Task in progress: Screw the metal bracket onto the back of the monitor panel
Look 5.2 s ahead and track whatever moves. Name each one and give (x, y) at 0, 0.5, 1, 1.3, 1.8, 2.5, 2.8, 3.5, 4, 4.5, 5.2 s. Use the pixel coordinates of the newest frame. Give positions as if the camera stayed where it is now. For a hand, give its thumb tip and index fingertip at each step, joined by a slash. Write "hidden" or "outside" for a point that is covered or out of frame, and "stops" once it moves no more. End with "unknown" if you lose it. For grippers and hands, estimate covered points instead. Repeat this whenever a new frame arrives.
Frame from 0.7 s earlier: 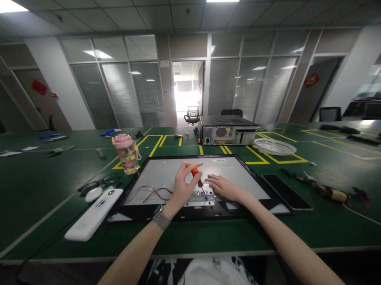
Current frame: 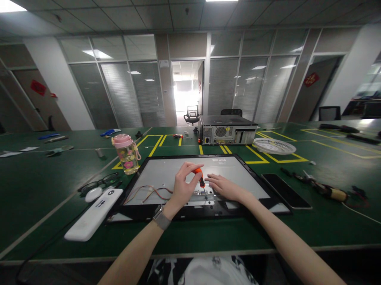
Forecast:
right hand: (208, 184)/(203, 181) (206, 189)/(204, 180) stops

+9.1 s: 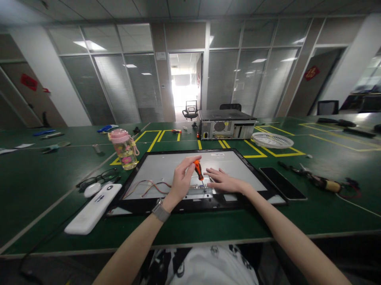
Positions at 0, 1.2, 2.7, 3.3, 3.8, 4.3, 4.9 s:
left hand: (196, 164)/(201, 158) (198, 167)/(202, 160) (202, 170)/(204, 162) (196, 166)/(202, 158) (201, 169)/(203, 161) (196, 165)/(200, 158) (197, 166)/(201, 159)

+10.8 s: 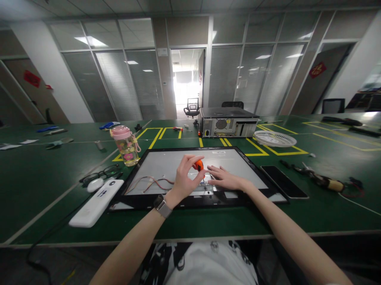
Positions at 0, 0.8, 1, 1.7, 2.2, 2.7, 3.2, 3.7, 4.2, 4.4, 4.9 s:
orange and black screwdriver: (202, 172) (200, 172) (201, 173) (200, 171) (200, 170) (200, 170) (201, 169) (200, 170) (183, 163) (182, 165) (184, 167)
left hand: (203, 169)/(204, 158) (202, 168)/(203, 158) (204, 169)/(202, 159) (202, 167)/(202, 159) (201, 169)/(204, 157) (201, 168)/(203, 157) (201, 168)/(203, 156) (203, 170)/(202, 156) (188, 158)/(183, 144) (189, 160)/(186, 148) (191, 162)/(189, 151)

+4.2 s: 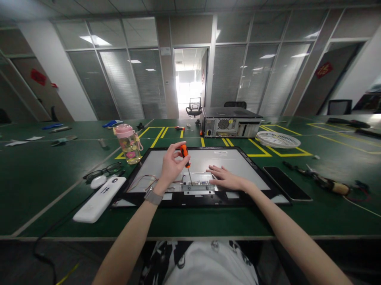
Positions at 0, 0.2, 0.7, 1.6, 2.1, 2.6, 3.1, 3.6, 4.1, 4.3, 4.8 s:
orange and black screwdriver: (187, 161) (186, 163) (188, 165) (191, 165) (165, 152) (170, 167) (166, 167) (166, 167) (166, 167) (166, 167) (167, 160)
left hand: (190, 157)/(186, 143) (191, 159)/(188, 147) (193, 161)/(191, 150) (193, 164)/(195, 153) (167, 144)/(162, 137) (176, 168)/(177, 166) (184, 173)/(185, 162) (187, 188)/(192, 173) (186, 187)/(191, 173) (186, 186)/(192, 174) (178, 168)/(180, 163)

